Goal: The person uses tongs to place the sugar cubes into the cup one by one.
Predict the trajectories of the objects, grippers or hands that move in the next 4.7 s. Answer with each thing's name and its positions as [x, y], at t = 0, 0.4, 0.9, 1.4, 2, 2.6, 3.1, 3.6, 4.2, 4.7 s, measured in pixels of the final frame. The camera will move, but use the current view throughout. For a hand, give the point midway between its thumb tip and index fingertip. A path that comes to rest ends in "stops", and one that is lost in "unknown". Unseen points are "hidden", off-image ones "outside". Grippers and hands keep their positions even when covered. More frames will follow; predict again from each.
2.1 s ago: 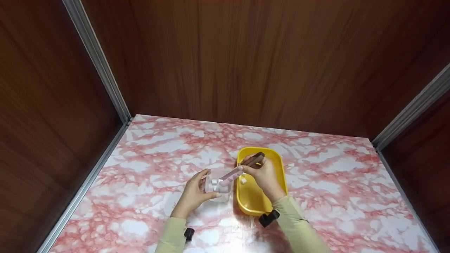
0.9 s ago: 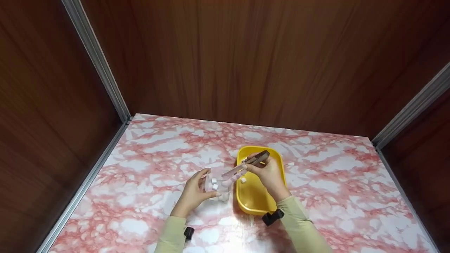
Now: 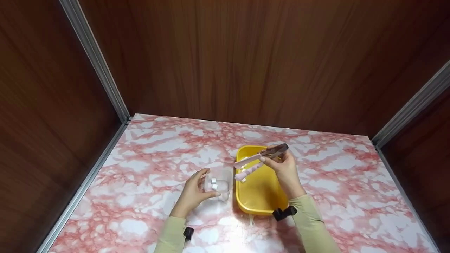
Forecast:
pink-tipped metal tongs: [259, 159] [266, 157] [272, 154] [276, 152] [274, 153] [271, 154] [268, 154] [263, 155] [260, 156] [259, 158]
right hand: [268, 150] [273, 148] [280, 146] [282, 144] [280, 145] [277, 145] [273, 146] [268, 147] [264, 149] [264, 150]

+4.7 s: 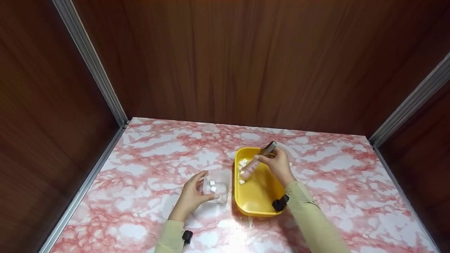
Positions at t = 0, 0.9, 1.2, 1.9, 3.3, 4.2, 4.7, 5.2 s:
pink-tipped metal tongs: [257, 160] [255, 161] [255, 161] [254, 160] [259, 159] [266, 159] [268, 158] [270, 160]
right hand: [262, 152] [258, 154] [259, 154] [257, 153] [263, 152] [270, 151] [272, 151] [275, 152]

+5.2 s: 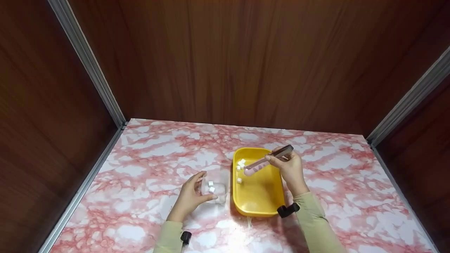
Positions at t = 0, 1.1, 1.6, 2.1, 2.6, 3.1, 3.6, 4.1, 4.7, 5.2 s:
pink-tipped metal tongs: [268, 160] [265, 159] [258, 159] [250, 161] [241, 163] [237, 165] [236, 166] [236, 167] [241, 163] [249, 160]
white sugar cube: [246, 171] [240, 171] [233, 172] [226, 175] [219, 178] [217, 181] [217, 183] [223, 190] stops
right hand: [273, 151] [271, 150] [264, 150] [255, 152] [245, 155] [241, 158] [239, 160] [239, 160] [246, 155] [255, 150]

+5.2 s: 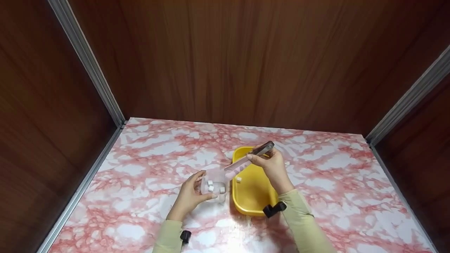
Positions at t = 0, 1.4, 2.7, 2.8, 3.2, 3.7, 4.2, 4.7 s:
pink-tipped metal tongs: [248, 160] [265, 148] [260, 150] [260, 151] [257, 154] [254, 156] [254, 155] [258, 155]
right hand: [254, 149] [270, 139] [265, 142] [264, 142] [262, 146] [258, 149] [258, 148] [263, 148]

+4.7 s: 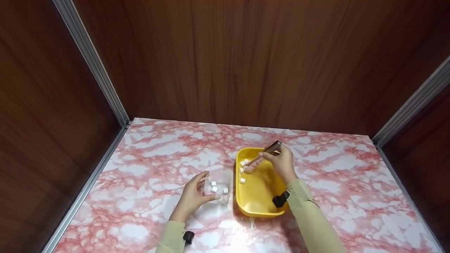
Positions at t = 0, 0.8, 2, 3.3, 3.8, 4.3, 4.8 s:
pink-tipped metal tongs: [262, 156] [270, 154] [270, 154] [248, 160] [242, 164] [240, 167] [239, 169]
white sugar cube: [245, 169] [249, 165] [246, 166] [224, 176] [221, 181] [220, 185] [220, 186]
right hand: [267, 149] [276, 147] [276, 146] [253, 151] [246, 157] [242, 161] [241, 163]

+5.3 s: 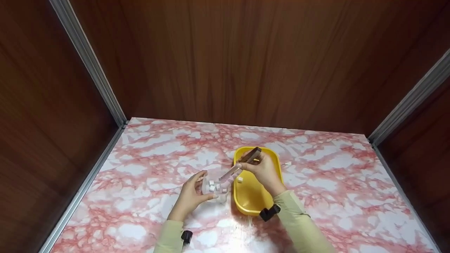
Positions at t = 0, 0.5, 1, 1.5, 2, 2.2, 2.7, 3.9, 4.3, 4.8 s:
pink-tipped metal tongs: [240, 166] [245, 162] [254, 160] [261, 160] [262, 161] [262, 160] [259, 160] [254, 163] stops
right hand: [244, 159] [250, 154] [259, 150] [267, 152] [269, 153] [268, 151] [264, 151] [257, 155] stops

